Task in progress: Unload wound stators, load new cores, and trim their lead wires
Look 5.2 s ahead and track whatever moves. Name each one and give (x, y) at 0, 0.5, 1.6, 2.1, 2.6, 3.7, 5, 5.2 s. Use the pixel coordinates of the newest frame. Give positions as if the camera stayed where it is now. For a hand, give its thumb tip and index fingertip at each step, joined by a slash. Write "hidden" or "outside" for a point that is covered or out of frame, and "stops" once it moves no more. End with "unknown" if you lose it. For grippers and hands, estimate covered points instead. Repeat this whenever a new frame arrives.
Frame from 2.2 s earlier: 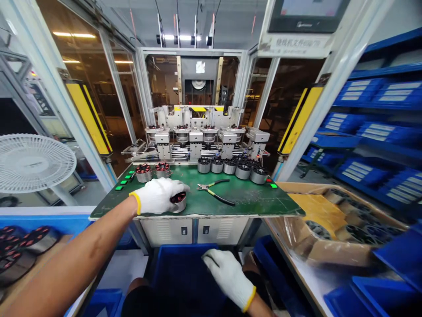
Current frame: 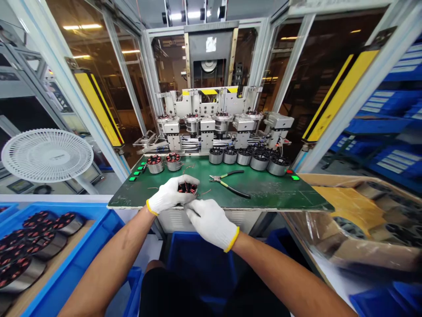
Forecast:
left hand: (194, 196)/(198, 184) (195, 196)/(198, 183) (197, 212)/(201, 209) (188, 203)/(199, 201) (196, 181)/(204, 179) (191, 195)/(195, 190) (196, 198)/(195, 185) (198, 197)/(194, 188)
right hand: (192, 207)/(192, 212) (211, 173)/(206, 172) (208, 192)/(202, 188) (206, 192)/(201, 188) (201, 207)/(201, 206) (211, 194)/(209, 195) (208, 183)/(206, 179) (215, 191)/(213, 192)

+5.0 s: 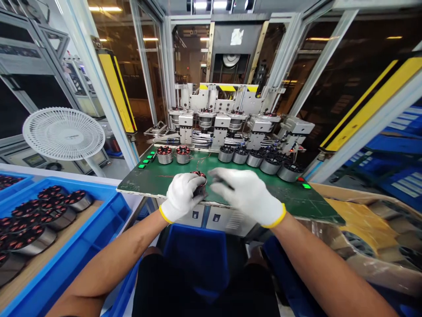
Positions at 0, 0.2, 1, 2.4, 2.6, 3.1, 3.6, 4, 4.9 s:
left hand: (203, 192)/(203, 180) (206, 192)/(202, 183) (201, 189)/(203, 171) (201, 193)/(204, 173) (199, 194)/(206, 176) (196, 195)/(207, 177) (206, 196)/(199, 170) (205, 195)/(202, 174) unknown
right hand: (219, 179)/(216, 175) (223, 188)/(221, 189) (200, 195)/(198, 180) (212, 191)/(211, 185) (206, 198)/(202, 198) (197, 206)/(193, 217) (231, 195)/(223, 186) (215, 180)/(214, 181) (183, 175)/(177, 172)

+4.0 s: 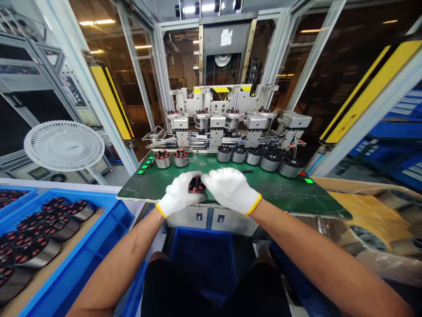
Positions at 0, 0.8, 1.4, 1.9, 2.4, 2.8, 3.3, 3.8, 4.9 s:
right hand: (213, 181)/(213, 182) (180, 179)/(174, 176) (208, 183)/(200, 182) (210, 172)/(202, 173) (210, 174)/(204, 172) (204, 229)/(197, 230) (208, 203)/(203, 206) (216, 188)/(209, 174) (215, 192)/(213, 189)

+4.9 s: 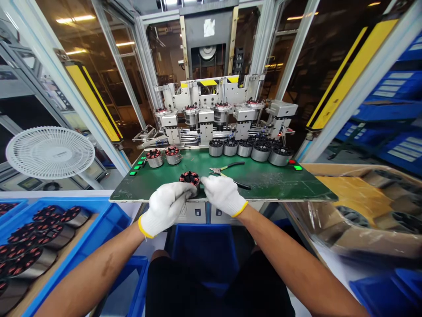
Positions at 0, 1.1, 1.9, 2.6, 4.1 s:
left hand: (186, 192)/(195, 192) (190, 193)/(194, 186) (195, 189)/(194, 184) (197, 192)/(195, 185) (196, 190)/(194, 170)
right hand: (207, 186)/(205, 184) (199, 205)/(200, 202) (206, 192)/(207, 195) (208, 187)/(204, 185) (210, 182)/(207, 182)

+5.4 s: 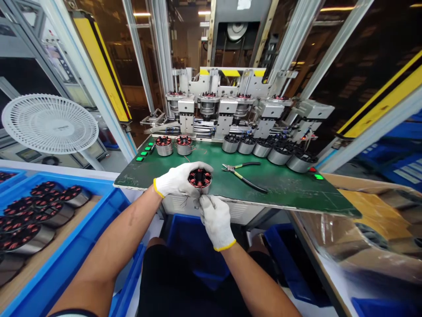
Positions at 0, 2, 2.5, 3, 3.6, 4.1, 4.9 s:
copper-wound stator: (200, 180) (154, 284) (186, 274) (192, 276) (180, 260) (189, 265) (187, 272)
green-and-black-handled wire cutters: (239, 173) (239, 173) (239, 173) (239, 173) (240, 189) (234, 254) (229, 270)
left hand: (197, 194)/(211, 172) (159, 295)/(154, 245) unknown

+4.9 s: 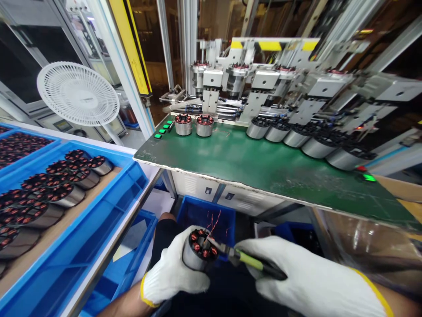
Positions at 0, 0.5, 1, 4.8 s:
green-and-black-handled wire cutters: (245, 258) (241, 243) (233, 245) (262, 150)
left hand: (199, 284)/(202, 233) (197, 278)/(192, 227) (197, 278)/(192, 229) (48, 189)/(36, 168)
right hand: (267, 276)/(236, 252) (276, 261)/(243, 225) (267, 262)/(237, 230) (265, 158)/(268, 147)

